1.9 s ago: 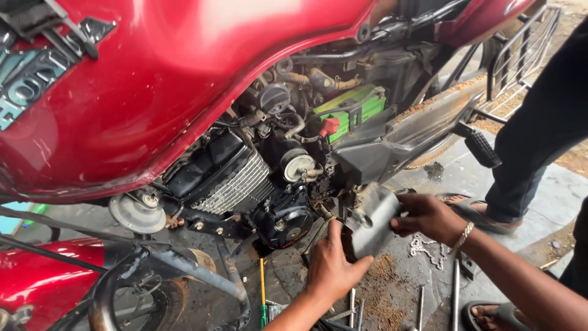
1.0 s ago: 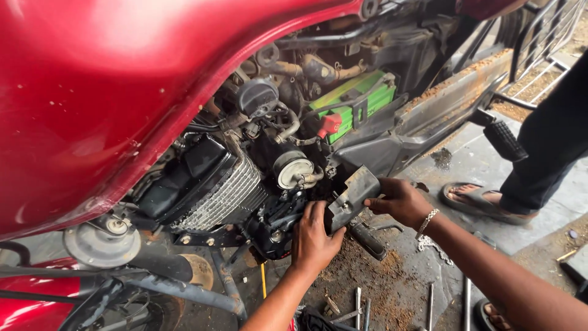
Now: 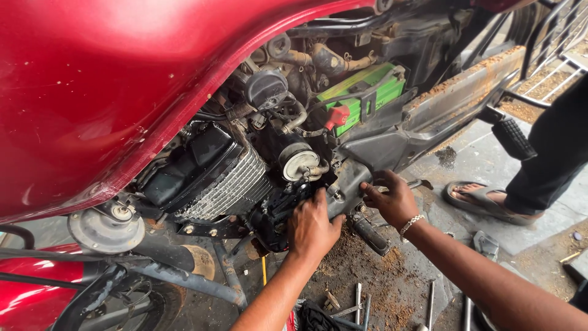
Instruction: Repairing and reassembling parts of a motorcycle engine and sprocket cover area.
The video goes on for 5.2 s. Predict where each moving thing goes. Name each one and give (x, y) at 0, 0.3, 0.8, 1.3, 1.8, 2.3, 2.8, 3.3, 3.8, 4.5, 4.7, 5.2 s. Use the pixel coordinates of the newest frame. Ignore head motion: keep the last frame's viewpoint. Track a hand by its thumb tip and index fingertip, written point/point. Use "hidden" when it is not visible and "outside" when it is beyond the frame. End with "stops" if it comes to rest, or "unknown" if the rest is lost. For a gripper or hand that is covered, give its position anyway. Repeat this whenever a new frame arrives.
left hand: (340, 217)/(319, 189) (337, 214)/(316, 186) (334, 209)/(311, 179) (338, 206)/(319, 173) (341, 204)/(333, 170) (339, 204)/(336, 170) (338, 205)/(331, 170) (338, 206)/(329, 172) (339, 207)/(328, 171) (337, 208)/(328, 178) (336, 207)/(330, 176) (335, 207)/(336, 171)
right hand: (362, 185)/(369, 178) (358, 187)/(369, 176) (356, 188)/(369, 178) (348, 202)/(365, 192) (345, 208)/(376, 185) (345, 209)/(377, 183) (345, 205)/(374, 182) (342, 206)/(372, 182) (343, 206)/(374, 182) (342, 207)/(373, 183) (345, 204)/(374, 183) (345, 202)/(374, 183)

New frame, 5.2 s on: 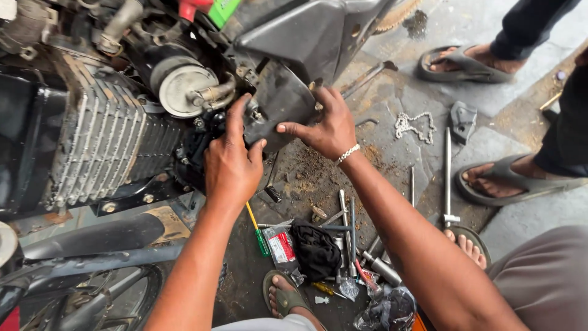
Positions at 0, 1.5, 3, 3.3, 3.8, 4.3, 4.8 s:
dark grey sprocket cover: (280, 104) (268, 91) (272, 94) (278, 96) stops
left hand: (264, 142)/(244, 94) (258, 129)/(232, 89) (261, 125)/(238, 97) (259, 124)/(240, 98) (266, 135)/(243, 100) (265, 138)/(246, 97) (269, 131)/(241, 89)
right hand: (280, 131)/(311, 94) (276, 111)/(302, 84) (283, 111)/(308, 81) (284, 108)/(307, 86) (285, 109)/(310, 89) (284, 115)/(306, 97) (287, 105)/(311, 89)

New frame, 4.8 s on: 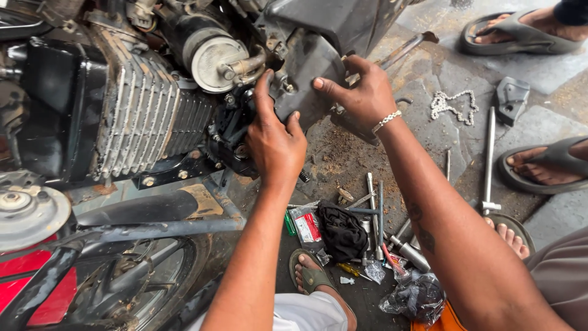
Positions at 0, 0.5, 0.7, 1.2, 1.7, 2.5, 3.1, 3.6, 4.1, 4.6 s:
dark grey sprocket cover: (309, 78) (294, 72) (296, 81) (328, 73) stops
left hand: (296, 114)/(266, 69) (288, 116)/(244, 92) (299, 137)/(256, 128) (304, 141)/(287, 148) (292, 145)/(297, 146) (286, 150)/(309, 136) (283, 151)/(307, 139) (290, 147)/(314, 138) (289, 142)/(313, 141) (287, 149)/(315, 128)
right hand: (315, 86)/(341, 67) (313, 80)/(330, 67) (314, 76)/(325, 66) (265, 133)/(256, 80) (262, 132)/(234, 119) (273, 132)/(274, 127) (276, 133)/(279, 127) (284, 143)/(287, 132) (300, 133)/(301, 126) (296, 135)/(287, 131)

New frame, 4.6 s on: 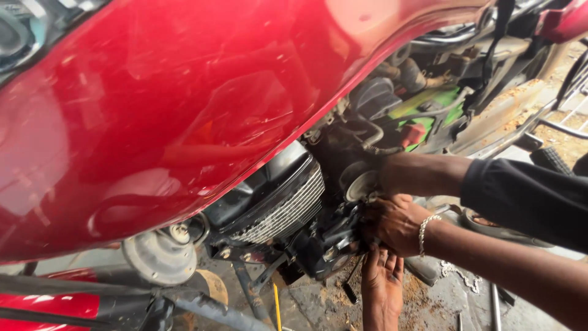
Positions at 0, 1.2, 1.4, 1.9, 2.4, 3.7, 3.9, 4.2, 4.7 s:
left hand: (372, 247)/(381, 237) (371, 262)/(343, 248) (378, 262)/(347, 238) (396, 277)/(383, 257) (411, 272)/(394, 255) (321, 101)/(323, 79) (317, 116)/(311, 92) (299, 126)/(293, 115) (312, 117)/(302, 106)
right hand: (385, 239)/(375, 233) (383, 251)/(375, 240) (386, 250)/(380, 241) (393, 250)/(378, 237) (398, 258)/(382, 240) (393, 242)/(387, 238) (392, 246)/(385, 240) (393, 249)/(387, 243) (398, 247)/(387, 247)

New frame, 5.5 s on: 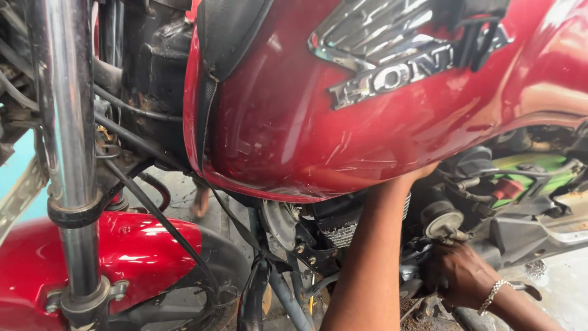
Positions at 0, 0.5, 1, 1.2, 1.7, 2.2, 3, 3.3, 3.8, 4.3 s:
left hand: (416, 140)/(407, 119) (438, 140)/(430, 112) (424, 142)/(417, 116) (408, 145)/(400, 120) (386, 147)/(377, 128) (384, 157)/(379, 147) (392, 168)/(382, 157) (374, 160)/(371, 154) (387, 160)/(378, 153) (388, 164)/(389, 158)
right hand: (443, 289)/(429, 283) (435, 284)/(422, 276) (433, 282)/(421, 274) (436, 281)/(420, 278) (441, 290)/(424, 284) (429, 290)/(423, 286) (428, 298)/(422, 290) (433, 295)/(428, 288) (430, 297)/(425, 293) (431, 294)/(424, 284)

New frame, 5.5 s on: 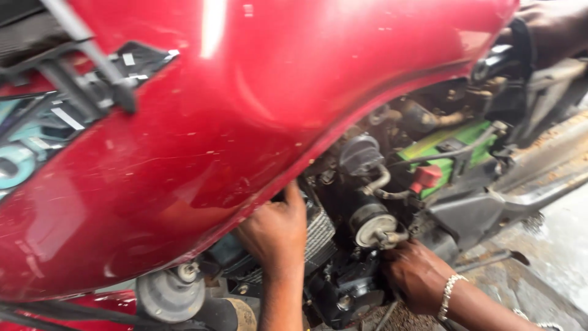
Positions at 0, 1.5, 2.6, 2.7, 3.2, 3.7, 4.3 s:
left hand: (289, 168)/(262, 164) (282, 154)/(256, 156) (292, 192)/(281, 188) (292, 202)/(281, 198) (282, 231)/(272, 229) (269, 170)/(249, 172) (281, 167)/(255, 169)
right hand: (401, 286)/(396, 279) (409, 285)/(404, 277) (408, 281)/(396, 273) (406, 279)/(396, 272) (402, 275)/(393, 268) (413, 271)/(400, 264) (406, 284)/(395, 279)

